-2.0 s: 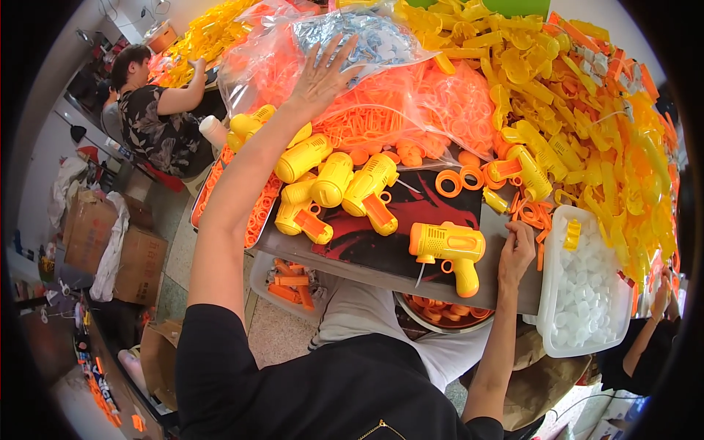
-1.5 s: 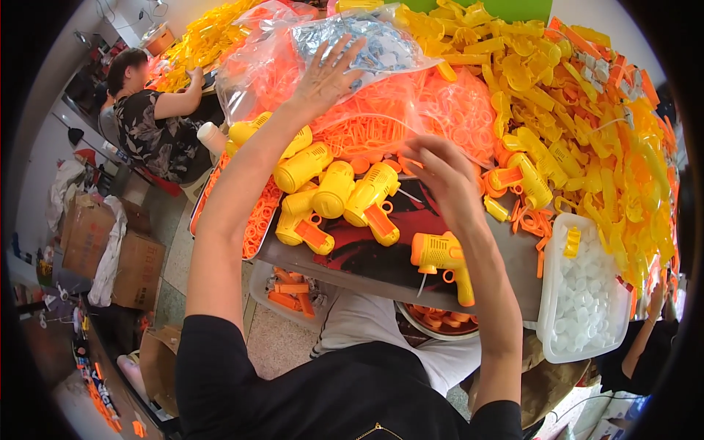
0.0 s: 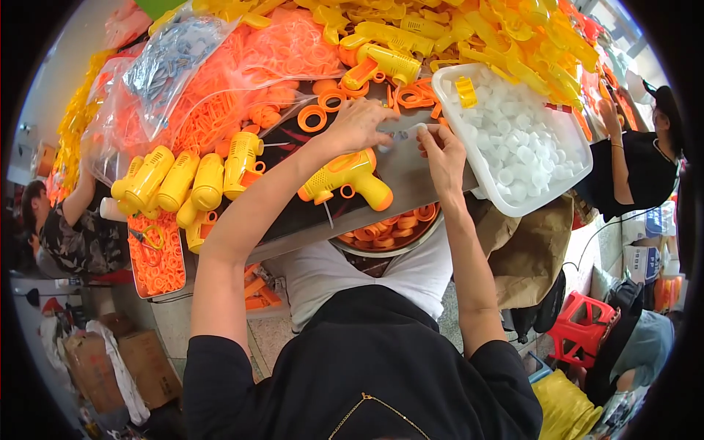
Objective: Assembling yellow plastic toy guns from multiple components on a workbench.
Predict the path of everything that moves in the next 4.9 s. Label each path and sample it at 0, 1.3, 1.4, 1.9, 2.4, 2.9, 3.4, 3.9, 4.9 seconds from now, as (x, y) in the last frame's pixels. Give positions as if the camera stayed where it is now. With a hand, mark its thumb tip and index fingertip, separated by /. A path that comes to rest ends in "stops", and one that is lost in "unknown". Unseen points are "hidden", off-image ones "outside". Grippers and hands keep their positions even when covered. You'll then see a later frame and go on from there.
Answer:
yellow toy bubble gun: (347, 176) (347, 176) (347, 176) (347, 176) (350, 167) (353, 170) (354, 171) (358, 171) (373, 241)
small blue stickers: (405, 134) (370, 142) (356, 132) (331, 119) (383, 147) (370, 150) (375, 152) (368, 156) (386, 147)
orange nozzle ring: (305, 192) (305, 192) (305, 192) hidden hidden hidden hidden hidden (405, 240)
left hand: (390, 133)/(391, 115) (358, 144)/(359, 136) (355, 144)/(353, 136) (341, 129)/(338, 132) (339, 173)/(329, 158) (341, 176)/(336, 162) (341, 174)/(338, 162) (343, 177)/(340, 162) (366, 272)/(381, 226)
right hand: (419, 128)/(416, 133) (373, 127)/(372, 127) (358, 119)/(359, 120) (356, 134)/(350, 133) (400, 142)/(402, 145) (372, 154)/(378, 157) (371, 160)/(370, 151) (364, 154)/(360, 147) (390, 264)/(392, 208)

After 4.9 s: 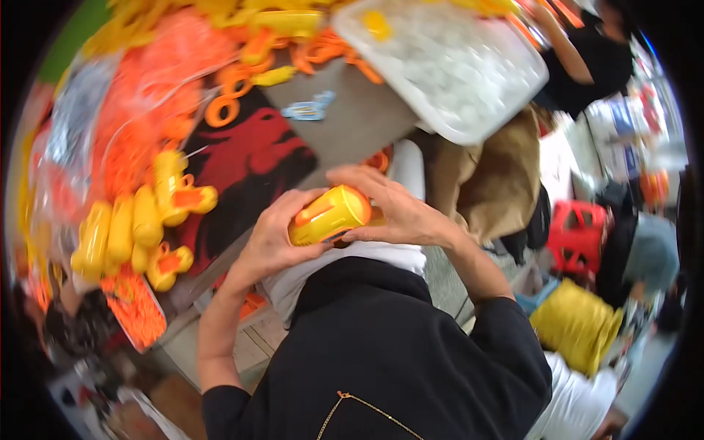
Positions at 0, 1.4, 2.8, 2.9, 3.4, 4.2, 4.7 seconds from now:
yellow toy bubble gun: (328, 216) (187, 55) (236, 142) (236, 143) (254, 178) (166, 194) (177, 162)
orange nozzle ring: (361, 205) (202, 30) (253, 118) (253, 119) (278, 167) (140, 157) (153, 127)
left hand: (329, 252)/(329, 198) (210, 76)/(180, 43) (266, 160)/(236, 112) (265, 160)/(235, 112) (278, 194)/(269, 135) (156, 192)/(186, 152) (188, 171)/(178, 120)
right hand: (350, 236)/(333, 177) (334, 64)/(325, 57) (243, 106)/(265, 101) (243, 106)/(265, 102) (233, 130)/(242, 133) (245, 134)/(242, 142) (237, 205)/(223, 215)

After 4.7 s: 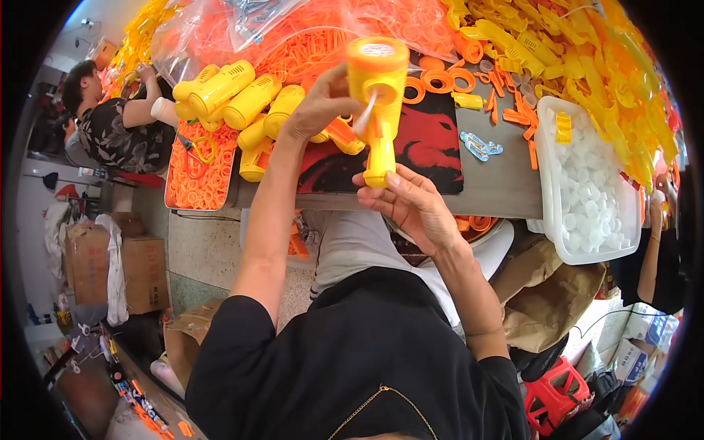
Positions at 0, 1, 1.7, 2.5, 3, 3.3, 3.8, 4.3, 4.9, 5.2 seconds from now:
yellow toy bubble gun: (377, 97) (392, 112) (357, 120) (397, 121) (402, 122) (409, 122) (419, 123) (418, 107) (419, 114) (434, 154)
red screwdriver: (634, 181) (634, 181) (634, 181) (626, 197) (554, 200) (461, 151) (462, 136) (484, 116) (501, 101) (501, 101)
orange nozzle ring: (377, 53) (394, 71) (340, 90) (398, 110) (413, 113) (422, 115) (434, 115) (455, 69) (486, 74) (486, 74)
yellow gun shell half: hidden hidden hidden hidden hidden hidden hidden (420, 92) (416, 109) (442, 154)
left hand: (371, 110)/(381, 64) (390, 150)/(390, 76) (359, 141)/(361, 98) (400, 148)/(401, 95) (403, 149)/(414, 100) (411, 150)/(421, 100) (413, 147)/(426, 94) (426, 109)/(418, 77) (425, 133)/(430, 88) (435, 166)/(473, 144)
right hand: (394, 169)/(366, 166) (414, 157)/(379, 158) (526, 225)/(516, 210) (626, 194)/(631, 196) (560, 213)/(557, 203) (470, 169)/(466, 157) (473, 160)/(469, 134) (465, 92)/(464, 101) (461, 97)/(454, 89) (469, 151)/(457, 139)

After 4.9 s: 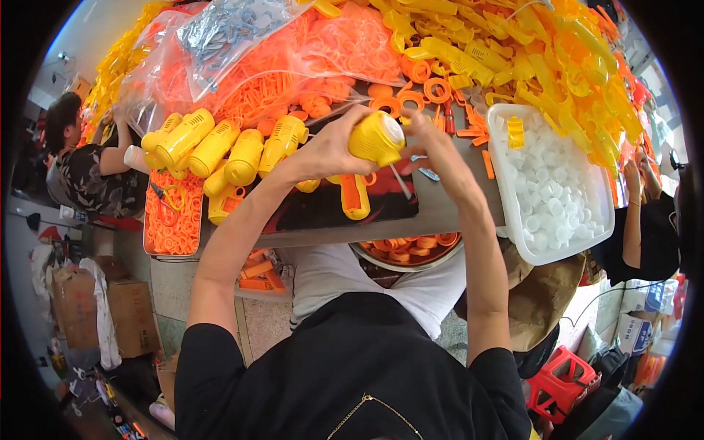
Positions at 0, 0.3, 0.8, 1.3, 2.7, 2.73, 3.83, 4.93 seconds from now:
yellow toy bubble gun: (368, 145) (389, 181) (379, 183) (379, 177) (372, 171) (371, 171) (368, 168) (372, 172)
yellow gun shell half: (366, 140) (397, 179) (389, 182) (259, 132) (341, 126) stops
left hand: (376, 163)/(378, 117) (389, 193)/(424, 166) (374, 181)/(408, 173) (256, 154)/(257, 138) (377, 211)/(382, 197) (377, 210)/(381, 196) (387, 195)/(402, 191) (374, 211)/(386, 186)
right hand: (408, 123)/(403, 114) (422, 173)/(411, 162) (413, 191)/(407, 177) (416, 184)/(413, 164) (391, 171)/(403, 154) (391, 171)/(402, 154) (392, 174)/(398, 155) (388, 181)/(396, 163)

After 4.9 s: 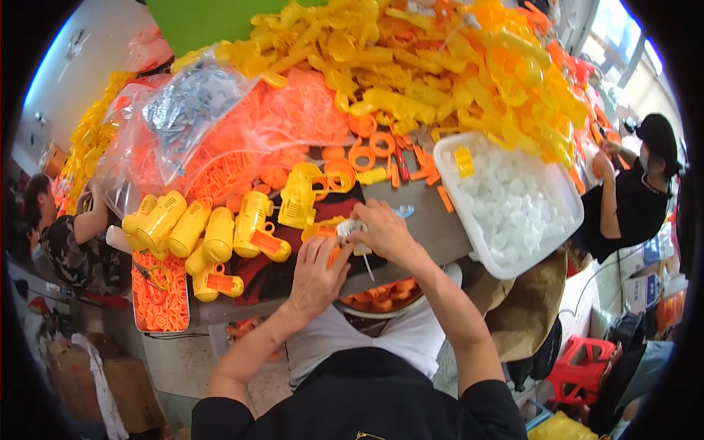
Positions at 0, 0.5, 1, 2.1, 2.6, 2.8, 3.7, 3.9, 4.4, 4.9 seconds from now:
yellow toy bubble gun: (334, 233) (339, 236) (344, 239) (340, 243) (344, 239) (345, 238) (348, 241) (346, 239) (341, 241) (348, 254)
yellow gun shell half: hidden hidden hidden (329, 212) (353, 233) (352, 234) (355, 239) (354, 236) (340, 233) (346, 246)
left hand: (345, 268)/(350, 244) (347, 277)/(347, 245) (354, 279)/(354, 248) (330, 228)/(326, 185) (341, 249)/(356, 212) (339, 251)/(353, 214) (335, 258)/(355, 221) (334, 257)/(351, 217) (327, 250)/(320, 198) (349, 272)/(346, 234)
right hand: (352, 237)/(356, 219) (345, 169)/(354, 160) (369, 57)/(356, 47) (398, 216)/(391, 203) (373, 248)/(370, 205) (371, 250)/(372, 205) (371, 255)/(370, 209) (361, 251)/(367, 209) (366, 259)/(375, 219) (355, 257)/(353, 231)

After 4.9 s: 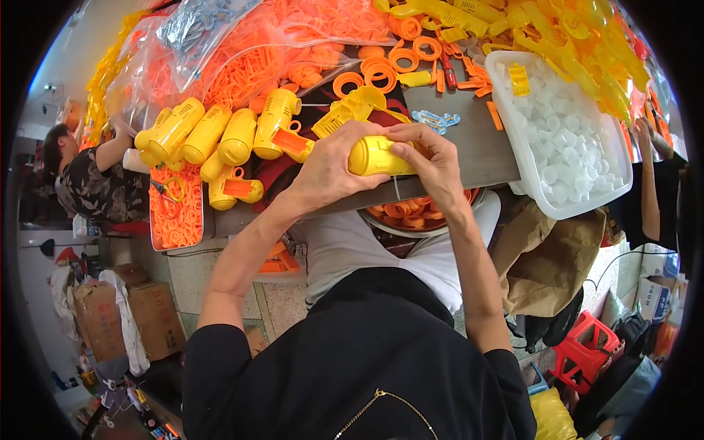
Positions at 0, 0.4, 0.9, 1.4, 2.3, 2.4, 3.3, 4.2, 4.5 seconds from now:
yellow toy bubble gun: (383, 155) (376, 141) (312, 125) (310, 133) (298, 169) (297, 169) (313, 144) (273, 172) (305, 146)
yellow gun shell half: (352, 109) (352, 109) (352, 109) (352, 109) (352, 109) (352, 109) (352, 109) (377, 55) (402, 29)
yellow gun shell half: (381, 147) (376, 129) (318, 111) (311, 121) (300, 154) (299, 155) (317, 134) (278, 162) (323, 143)
left hand: (382, 177)/(382, 133) (359, 171)/(358, 115) (333, 168)/(325, 121) (322, 171)/(317, 94) (315, 215)/(286, 134) (312, 201)/(289, 128) (308, 181)/(305, 99) (276, 190)/(262, 130) (325, 168)/(313, 101)
right hand: (391, 161)/(391, 132) (381, 160)/(391, 114) (382, 174)/(380, 129) (370, 180)/(377, 143) (378, 203)/(375, 163) (368, 215)/(372, 177) (374, 198)/(378, 164) (409, 87)/(421, 67) (405, 63)/(417, 48)

